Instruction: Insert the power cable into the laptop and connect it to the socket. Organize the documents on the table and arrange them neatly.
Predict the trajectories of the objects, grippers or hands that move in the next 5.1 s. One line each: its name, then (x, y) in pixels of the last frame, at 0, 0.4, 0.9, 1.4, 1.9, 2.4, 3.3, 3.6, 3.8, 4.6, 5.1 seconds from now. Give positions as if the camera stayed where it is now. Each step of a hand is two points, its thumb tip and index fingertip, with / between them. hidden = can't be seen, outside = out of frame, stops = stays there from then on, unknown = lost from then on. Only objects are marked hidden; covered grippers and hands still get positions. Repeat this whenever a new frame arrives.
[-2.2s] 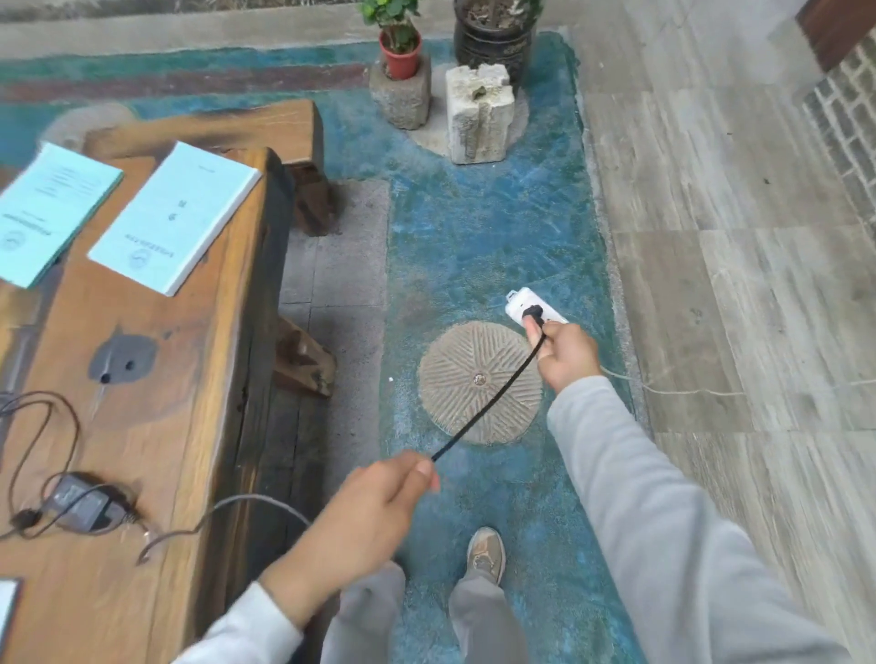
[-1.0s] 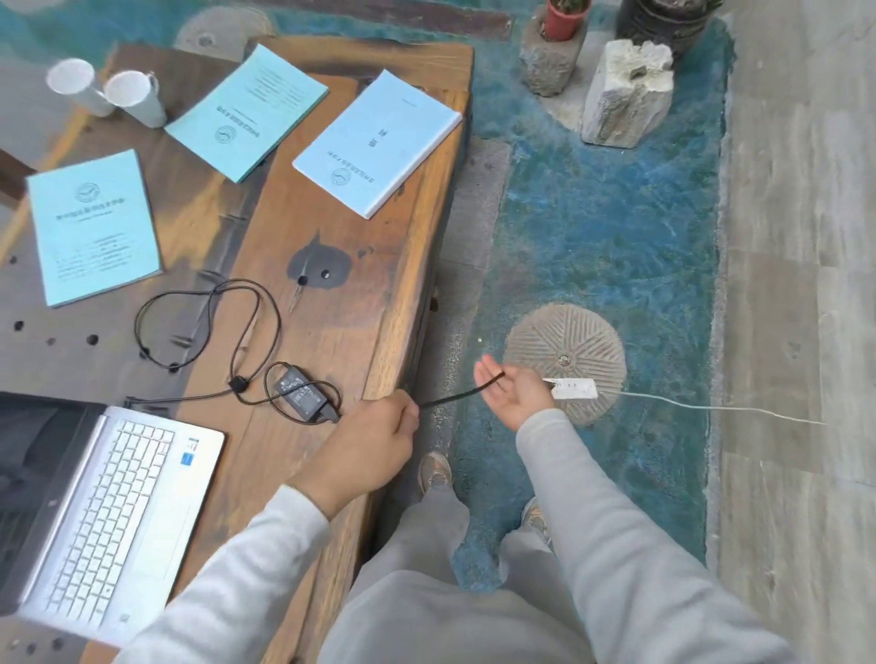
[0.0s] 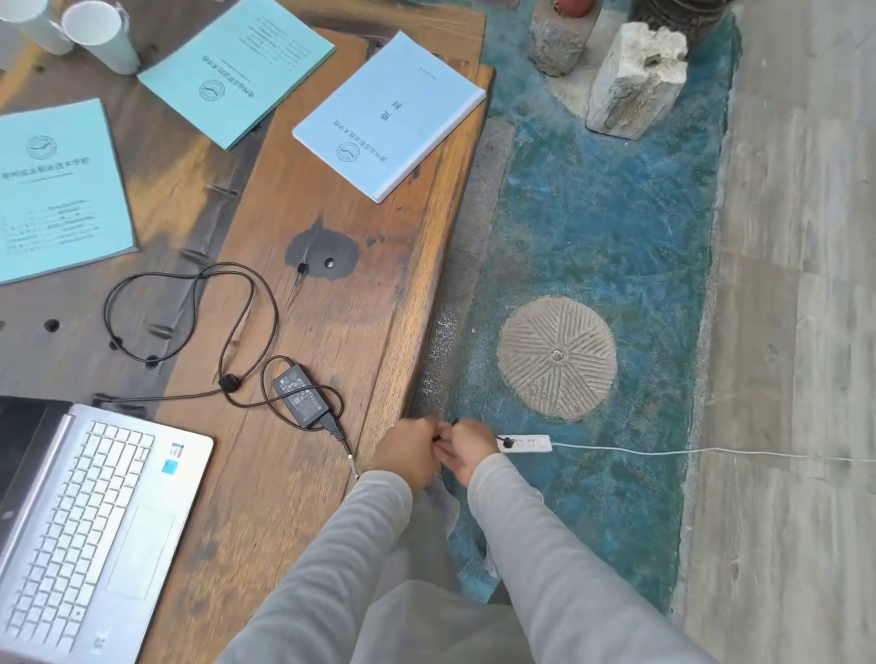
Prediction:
black power cable: (441, 431) (424, 423) (430, 407) (449, 436) stops
thick light blue booklet: (389, 116) (389, 116) (389, 116) (389, 116) (389, 116) (389, 116) (386, 116) (390, 128) (393, 139) (377, 130) (313, 169)
left hand: (425, 442)/(432, 438) (414, 428)/(419, 424) (440, 425)/(432, 416) (581, 377)/(527, 340) (583, 314)/(511, 279) (477, 178)/(407, 151) (359, 151)/(386, 155) (386, 118)/(405, 102) (393, 127)/(406, 108) (357, 71)/(353, 77) (261, 140)/(252, 145)
right hand: (443, 440)/(438, 427) (432, 425)/(432, 414) (528, 396)/(531, 376) (665, 335)/(672, 285) (661, 282)/(674, 200) (536, 127)/(536, 57) (389, 86)/(386, 75) (365, 72)/(363, 69) (353, 69)/(348, 69) (336, 81)/(346, 90) (308, 100)/(299, 100)

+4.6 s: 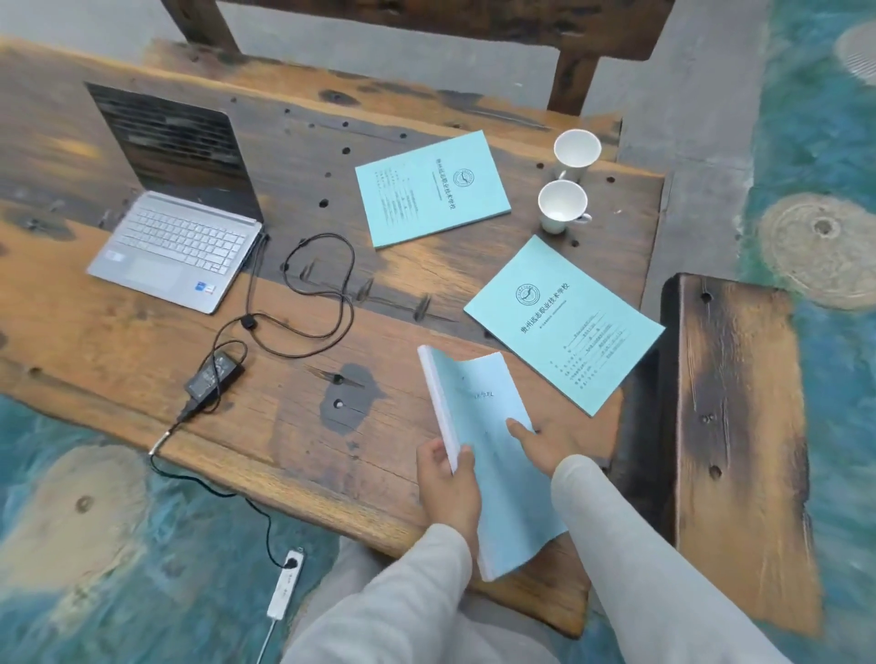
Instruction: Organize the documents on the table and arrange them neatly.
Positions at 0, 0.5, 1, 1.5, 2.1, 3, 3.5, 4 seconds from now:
thick light blue booklet: (493, 459) (449, 393) (451, 390) (404, 378) (412, 391) (392, 430) stops
teal booklet: (433, 188) (433, 188) (433, 188) (433, 188) (433, 188) (427, 191) (426, 188) (409, 165)
left hand: (469, 451)/(457, 446) (388, 352)/(392, 344) (364, 328)/(363, 330) (308, 311)/(314, 300) (316, 325)/(318, 296) (411, 165)/(416, 143) (420, 148)/(417, 142) (374, 109)/(379, 119)
right hand: (510, 420)/(533, 428) (484, 390)/(487, 381) (452, 356)/(456, 342) (393, 339)/(402, 324) (399, 329)/(414, 321) (444, 214)/(436, 228) (436, 219)/(434, 223) (455, 189)/(434, 186)

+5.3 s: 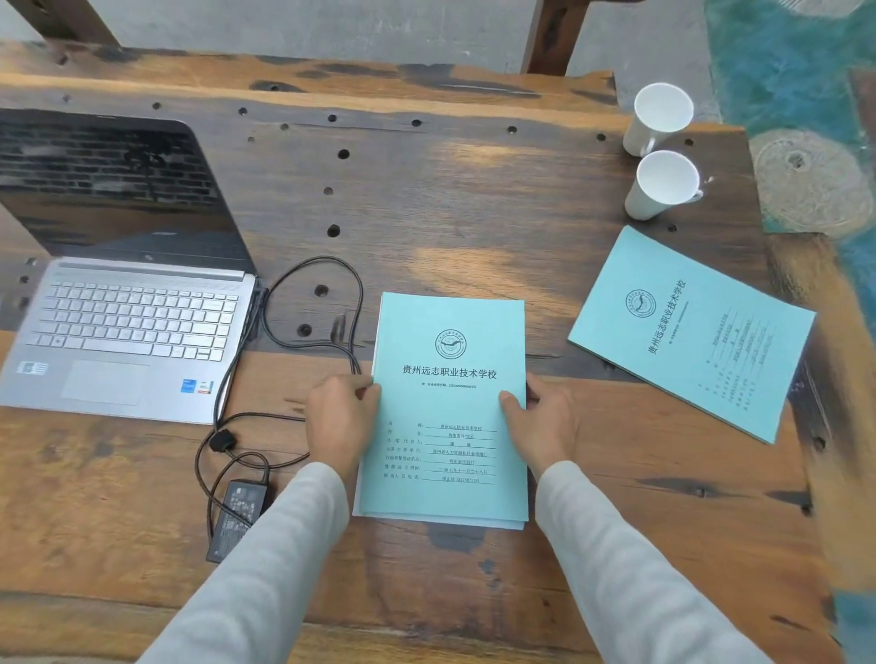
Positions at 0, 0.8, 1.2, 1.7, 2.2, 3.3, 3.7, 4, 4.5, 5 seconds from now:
teal booklet: (446, 407) (444, 406) (443, 403) (439, 386) (441, 382) (441, 382) (441, 382) (441, 382) (441, 382) hidden
teal booklet: (693, 333) (693, 333) (693, 333) (693, 333) (693, 333) (685, 337) (640, 353) (519, 362) (437, 382) (440, 384)
left hand: (374, 385)/(375, 398) (383, 395)/(376, 374) (382, 391)/(373, 375) (377, 374)/(373, 356) (578, 376)/(536, 347) (714, 367)/(696, 365) (640, 327)/(631, 310) (462, 338)/(470, 329) (371, 368)/(378, 364) (367, 371)/(367, 363)
right hand: (506, 394)/(505, 379) (502, 411)/(516, 393) (501, 413)/(513, 392) (494, 392)/(510, 374) (615, 348)/(610, 344) (698, 273)/(691, 281) (650, 307)/(637, 323) (577, 342)/(576, 327) (491, 374)/(501, 355) (495, 371)/(494, 350)

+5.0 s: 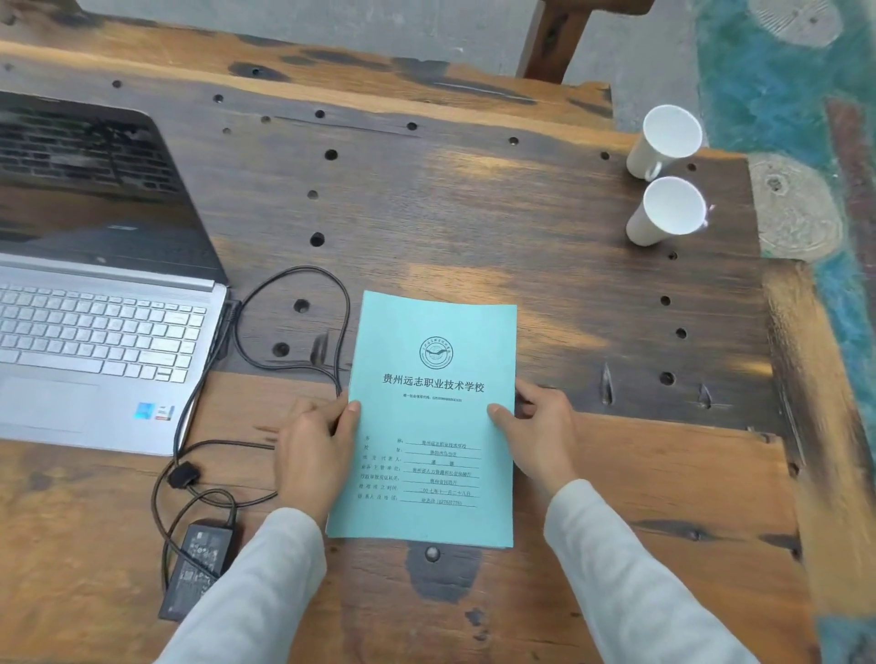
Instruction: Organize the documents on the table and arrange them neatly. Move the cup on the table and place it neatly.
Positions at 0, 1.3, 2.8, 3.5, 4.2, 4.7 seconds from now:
teal booklet: (430, 418) (411, 403) stops
white cup: (669, 211) (669, 211) (670, 303) (634, 553) outside outside
left hand: (350, 401)/(350, 390) (494, 336)/(472, 311) (660, 297)/(669, 284) (612, 570)/(617, 535) outside outside/(575, 631)
right hand: (490, 405)/(489, 381) (620, 358)/(620, 349) (697, 299)/(676, 280) (669, 552)/(655, 523) outside/(685, 652) outside/(678, 633)

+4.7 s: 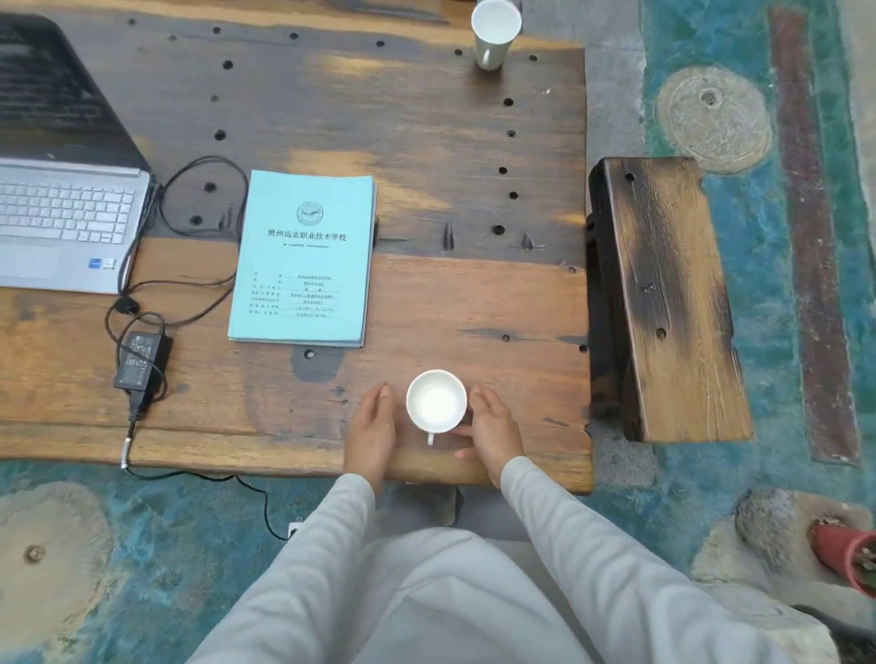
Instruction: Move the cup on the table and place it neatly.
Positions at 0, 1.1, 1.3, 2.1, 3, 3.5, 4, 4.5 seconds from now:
white cup: (495, 30) (495, 30) (495, 33) (500, 55) (522, 247) (527, 368) (500, 396) (502, 410)
left hand: (391, 388)/(392, 382) (484, 15)/(468, 31) (475, 14)/(484, 22) (480, 21)/(491, 51) (496, 242)/(516, 254) (513, 386)/(530, 382) (500, 406)/(498, 395) (508, 423)/(495, 415)
right hand: (471, 390)/(464, 381) (494, 37)/(519, 11) (484, 40)/outside (478, 60)/(509, 31) (505, 283)/(536, 219) (522, 410)/(536, 350) (493, 425)/(512, 376) (499, 437)/(511, 387)

